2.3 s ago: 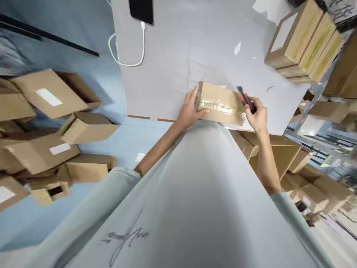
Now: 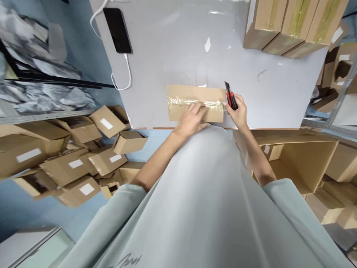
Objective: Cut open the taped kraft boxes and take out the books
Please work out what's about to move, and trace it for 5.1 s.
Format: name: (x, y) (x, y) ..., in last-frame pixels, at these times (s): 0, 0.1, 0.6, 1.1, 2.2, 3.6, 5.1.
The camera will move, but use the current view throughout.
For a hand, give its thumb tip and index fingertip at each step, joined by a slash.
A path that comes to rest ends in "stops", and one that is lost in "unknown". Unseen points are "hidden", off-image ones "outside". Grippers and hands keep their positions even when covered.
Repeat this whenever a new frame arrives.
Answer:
taped kraft cardboard box: (196, 103) (195, 102) (195, 104) (194, 106) (222, 104) (213, 96) (213, 97)
red and black utility knife: (231, 97) (226, 96) (225, 93) (224, 93) (251, 104) (198, 111) (194, 115)
left hand: (208, 124)/(210, 109) (209, 124)/(213, 106) (212, 121)/(212, 106) (214, 125)/(213, 107) (202, 112)/(202, 109) (195, 86)/(193, 79) (195, 84)/(195, 77)
right hand: (220, 101)/(222, 98) (220, 98)/(221, 97) (219, 98)/(221, 96) (217, 100)/(218, 95) (246, 108)/(248, 101) (190, 115)/(200, 100) (179, 127)/(192, 114)

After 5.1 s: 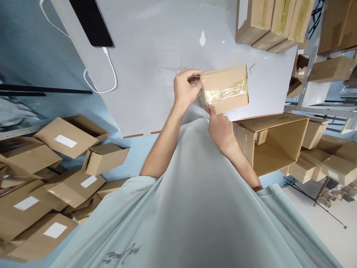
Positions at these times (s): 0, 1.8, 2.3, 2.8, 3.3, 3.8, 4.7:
taped kraft cardboard box: (224, 90) (224, 88) (226, 86) (225, 86) (224, 90) (226, 90) (191, 94)
red and black utility knife: (211, 109) hidden (254, 102) (247, 93) (248, 94) (251, 108) (240, 103)
left hand: (207, 79)/(204, 72) (203, 80)/(199, 73) (244, 95)/(243, 86) (246, 94)/(242, 86) (245, 94)/(244, 90) (243, 95)/(246, 90) (174, 104)/(157, 94)

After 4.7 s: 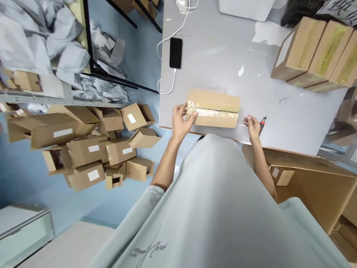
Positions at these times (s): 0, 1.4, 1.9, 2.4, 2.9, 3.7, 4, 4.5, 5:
taped kraft cardboard box: (213, 109) (220, 110) (219, 114) (221, 116) (221, 119) (224, 113) (224, 113) (222, 116) (224, 117)
left hand: (196, 112)/(189, 103) (201, 127)/(189, 113) (214, 126)/(220, 118) (225, 125)/(223, 125) (228, 125)/(223, 132) (236, 117)/(234, 115) (230, 114)/(229, 109) (219, 119)/(222, 112) (218, 116)/(223, 110)
right hand: (248, 117)/(246, 116) (242, 87)/(248, 89) (224, 119)/(224, 113) (242, 124)/(245, 119) (241, 124)/(242, 118) (247, 124)/(244, 116) (247, 125)/(244, 116) (243, 119)/(241, 119) (245, 126)/(241, 127)

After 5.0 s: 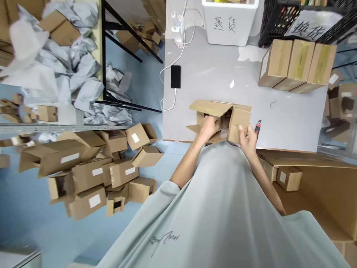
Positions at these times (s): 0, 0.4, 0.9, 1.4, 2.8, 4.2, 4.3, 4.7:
taped kraft cardboard box: (221, 121) (222, 121) (229, 115) (237, 115) (225, 118) stops
tan book with colorful cover motif: (215, 124) (215, 116) (172, 112) (168, 112) (206, 112) (209, 102) (212, 106) (209, 121)
left hand: (215, 122)/(220, 116) (209, 121)/(216, 112) (165, 122)/(169, 112) (157, 123)/(158, 112) (191, 120)/(194, 118) (199, 123)/(200, 119) (201, 127)/(203, 121) (192, 121)/(189, 109)
right hand: (240, 126)/(237, 128) (244, 122)/(245, 129) (253, 114)/(254, 123) (264, 112)/(266, 114) (217, 120)/(215, 113) (200, 128)/(207, 117) (193, 129)/(202, 123) (219, 126)/(216, 126)

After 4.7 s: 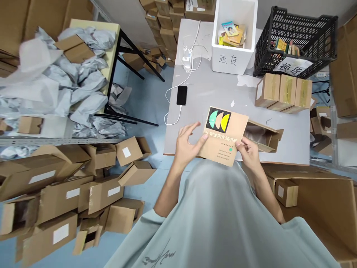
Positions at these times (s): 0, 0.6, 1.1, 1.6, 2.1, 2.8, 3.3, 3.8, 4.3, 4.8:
tan book with colorful cover motif: (224, 136) (226, 127) (225, 132) (218, 118) (226, 135) (231, 140) (229, 137) (236, 133) (243, 129) (257, 131)
left hand: (211, 136)/(205, 126) (220, 140)/(219, 136) (211, 135)/(210, 131) (215, 133)/(213, 132) (211, 130)/(207, 120) (215, 136)/(217, 135) (212, 132)/(215, 128) (219, 130)/(220, 132) (239, 145)/(232, 129) (257, 145)/(257, 137)
right hand: (234, 140)/(228, 141) (214, 146)/(216, 136) (238, 138)/(232, 139) (222, 143)/(221, 132) (235, 140)/(226, 140) (246, 140)/(241, 135) (249, 140)/(244, 134) (252, 137)/(247, 141) (244, 132)/(243, 132) (249, 135)/(245, 130)

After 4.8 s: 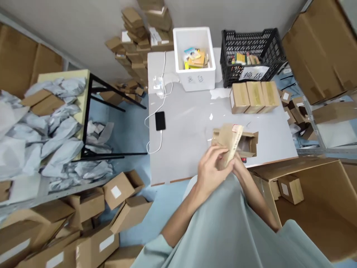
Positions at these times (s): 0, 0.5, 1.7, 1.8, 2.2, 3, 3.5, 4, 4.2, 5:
taped kraft cardboard box: (239, 143) (239, 143) (223, 143) (216, 146) (157, 182) outside outside outside outside hidden
tan book with colorful cover motif: (230, 144) (253, 124) hidden hidden hidden hidden hidden hidden hidden hidden
left hand: (231, 159)/(228, 151) (246, 135)/(244, 119) (205, 146)/(198, 141) (195, 154)/(188, 146) (110, 228)/(108, 210) outside outside outside outside outside/(149, 256)
right hand: (224, 150)/(222, 144) (267, 134)/(264, 125) (242, 140)/(235, 141) (236, 141)/(230, 141) (160, 180)/(165, 172) outside outside outside outside outside

